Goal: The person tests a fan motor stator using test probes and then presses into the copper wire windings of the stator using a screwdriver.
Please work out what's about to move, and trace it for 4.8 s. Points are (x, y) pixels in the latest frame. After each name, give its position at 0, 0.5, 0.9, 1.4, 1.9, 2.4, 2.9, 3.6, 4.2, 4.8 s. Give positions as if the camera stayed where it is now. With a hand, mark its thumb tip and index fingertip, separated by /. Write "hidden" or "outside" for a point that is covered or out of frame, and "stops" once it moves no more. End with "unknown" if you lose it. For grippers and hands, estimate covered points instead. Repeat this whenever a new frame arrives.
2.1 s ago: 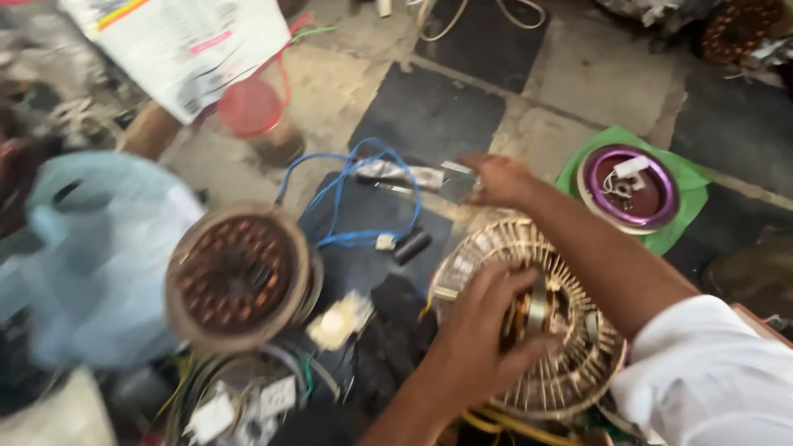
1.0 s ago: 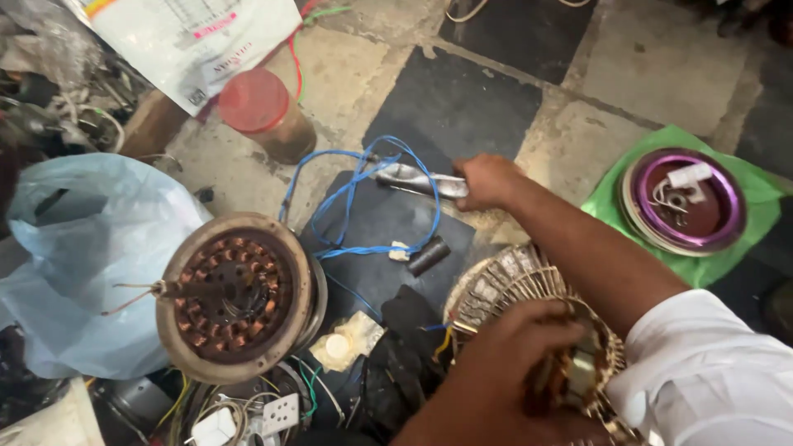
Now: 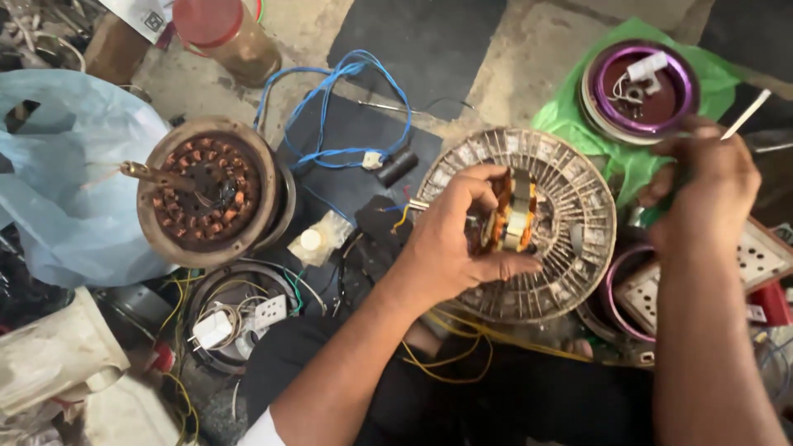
small fan motor stator with copper windings: (512, 212) (521, 221) stops
green-handled screwdriver: (700, 159) (585, 254) (592, 260) (592, 255) (587, 257) (588, 255) (584, 255) (585, 254) (585, 256) (590, 265)
left hand: (533, 273)/(491, 198) (537, 284)/(500, 216) (537, 289)/(502, 226) stops
right hand: (696, 146)/(683, 138) (544, 232)/(552, 218) (545, 240)/(554, 226) (552, 242)/(556, 235) (554, 244)/(554, 238) (556, 243)/(554, 239) (551, 242)/(550, 238) (555, 241)/(551, 239) (554, 241)/(552, 240) (589, 228)/(582, 214)

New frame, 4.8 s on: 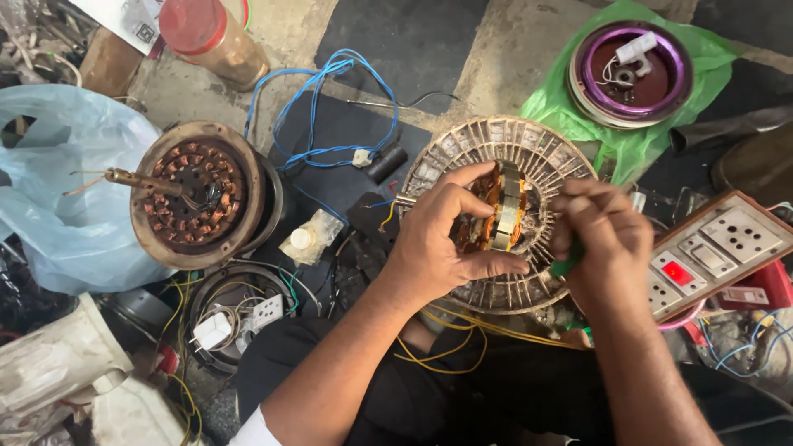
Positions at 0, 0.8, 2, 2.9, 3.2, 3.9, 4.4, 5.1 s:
small fan motor stator with copper windings: (506, 207) (514, 211) (510, 207) (521, 222) (521, 220) (507, 218) stops
green-handled screwdriver: (577, 245) (562, 243) (556, 248) (573, 254) (570, 249) (607, 255) (562, 246) (562, 248)
left hand: (520, 272)/(481, 208) (528, 274)/(489, 211) (521, 264)/(488, 199) (503, 217)/(494, 202) (501, 216)/(494, 201) (491, 207)/(484, 192) stops
right hand: (574, 207)/(568, 194) (542, 220)/(539, 221) (540, 222)/(539, 219) (556, 224)/(551, 227) (554, 220)/(548, 223) (605, 220)/(596, 217) (550, 213)/(543, 215) (548, 217)/(544, 221)

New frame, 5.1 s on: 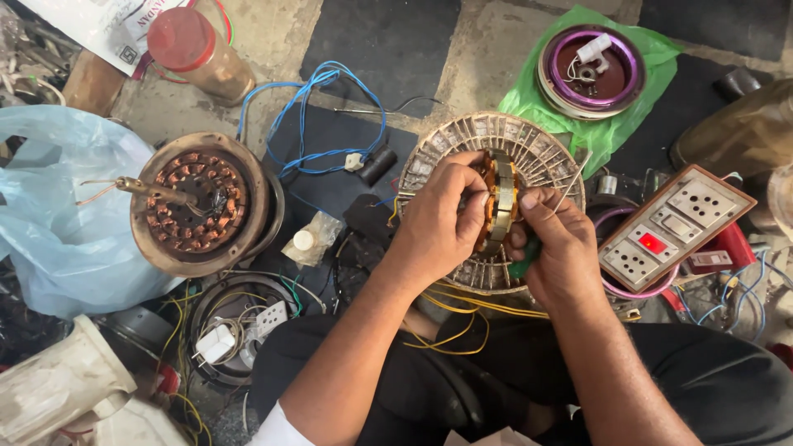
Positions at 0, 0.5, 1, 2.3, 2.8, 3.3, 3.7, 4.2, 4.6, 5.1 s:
small fan motor stator with copper windings: (499, 203) (504, 203) (511, 206) (533, 196) (536, 197) (533, 197) (535, 194) (537, 199) (537, 210) (523, 201)
green-handled screwdriver: (545, 227) (549, 223) (553, 225) (593, 239) (594, 237) (589, 239) (594, 236) (591, 241) (580, 250) (553, 235)
left hand: (484, 196)/(476, 184) (487, 197)/(477, 183) (495, 204)/(488, 188) (563, 246)/(560, 205) (562, 244)/(559, 204) (561, 247)/(557, 206) (562, 243)/(559, 204) (555, 248)/(552, 216) (546, 263)/(544, 222) (518, 233)/(508, 194)
right hand: (530, 200)/(526, 204) (534, 199)/(529, 203) (545, 201)/(537, 204) (599, 216)/(583, 208) (595, 213)/(575, 206) (592, 212)/(572, 208) (597, 208)/(576, 203) (589, 207)/(577, 208) (573, 216)/(563, 214) (534, 211)/(531, 212)

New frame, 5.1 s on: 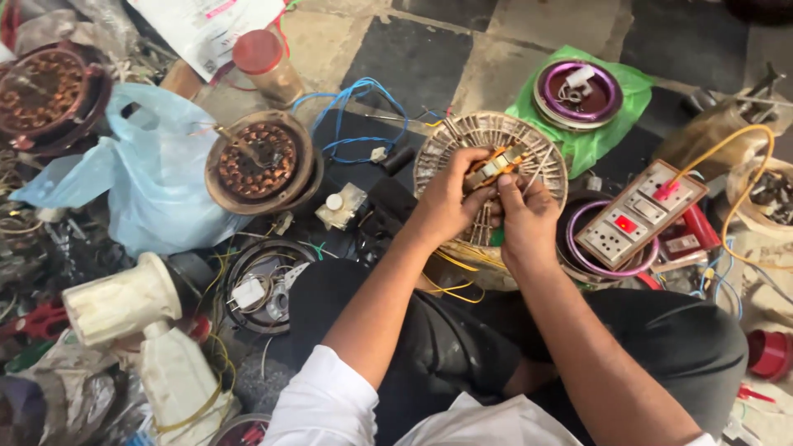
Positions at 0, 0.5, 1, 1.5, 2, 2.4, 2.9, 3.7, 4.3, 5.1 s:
small fan motor stator with copper windings: (496, 167) (498, 169) (498, 172) (497, 177) (489, 161) (486, 155) (485, 160) (479, 158) (483, 159) (487, 162)
green-handled screwdriver: (520, 198) (518, 205) (520, 207) (517, 214) (542, 217) (508, 189) (534, 191) (521, 173) (526, 176) (515, 201)
left hand: (491, 190)/(482, 155) (494, 190)/(482, 158) (494, 194)/(482, 163) (496, 197)/(483, 168) (488, 177)/(473, 150) (484, 176)/(470, 144) (484, 179)/(468, 145) (482, 181)/(468, 147) stops
right hand: (505, 178)/(503, 180) (511, 179)/(508, 184) (514, 185)/(509, 190) (514, 190)/(509, 193) (531, 196)/(531, 195) (494, 165)/(498, 164) (520, 170)/(522, 164) (490, 169)/(492, 161) (492, 168)/(500, 165) (506, 172)/(501, 177)

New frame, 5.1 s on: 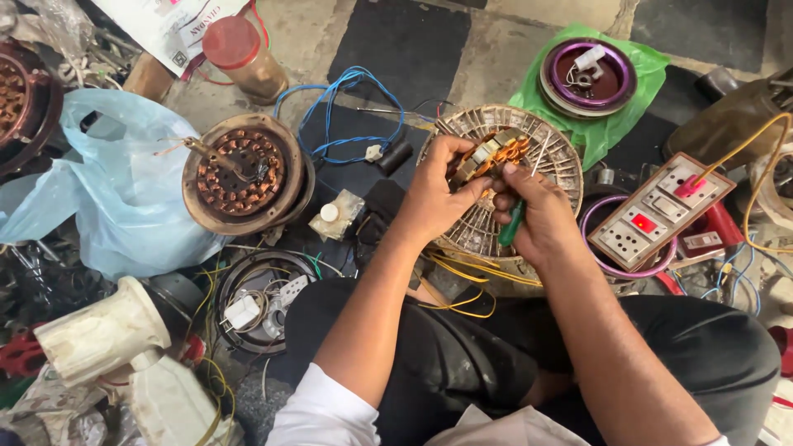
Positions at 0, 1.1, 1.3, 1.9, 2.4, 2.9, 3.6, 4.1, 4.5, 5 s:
green-handled screwdriver: (523, 198) (518, 191) (516, 191) (514, 193) (536, 176) (532, 170) (525, 174) (525, 174) (527, 171) (523, 177)
right hand: (511, 167)/(505, 173) (503, 168)/(505, 170) (500, 168)/(505, 170) (499, 167)/(503, 172) (503, 173)/(509, 153) (495, 168)/(499, 154) (489, 170)/(501, 156) (489, 169)/(498, 160) (490, 166)/(499, 160) (495, 162)/(495, 165)

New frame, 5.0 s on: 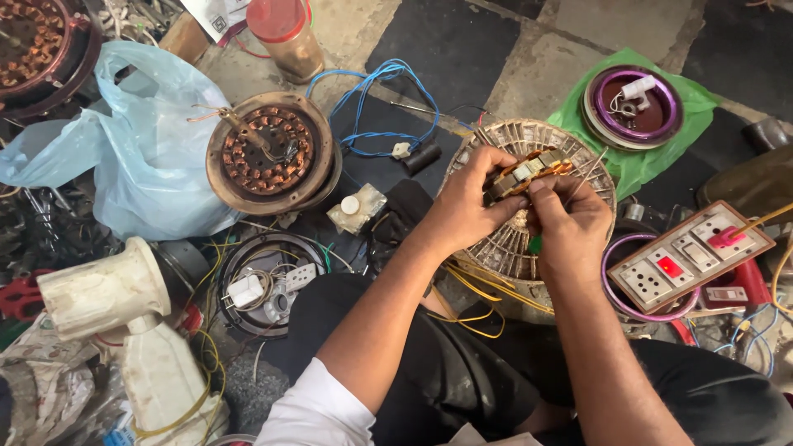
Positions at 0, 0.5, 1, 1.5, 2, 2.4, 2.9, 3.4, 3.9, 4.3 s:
green-handled screwdriver: (565, 204) (563, 215) (556, 215) (562, 220) (570, 244) (568, 248) (575, 250) (582, 255) (567, 248) (564, 239)
left hand: (525, 201)/(510, 163) (525, 200)/(511, 162) (525, 201)/(512, 163) (524, 197)/(513, 156) (520, 187)/(509, 154) (525, 186)/(510, 158) (526, 182)/(511, 160) (527, 184)/(513, 160) (527, 192)/(513, 158) (526, 191)/(514, 158)
right hand: (538, 184)/(538, 187) (549, 185)/(543, 188) (544, 183)/(540, 187) (575, 200)/(552, 191) (584, 237)/(579, 216) (583, 241)/(574, 220) (588, 239)/(575, 218) (590, 242)/(588, 217) (552, 225)/(546, 193) (547, 222)/(539, 188)

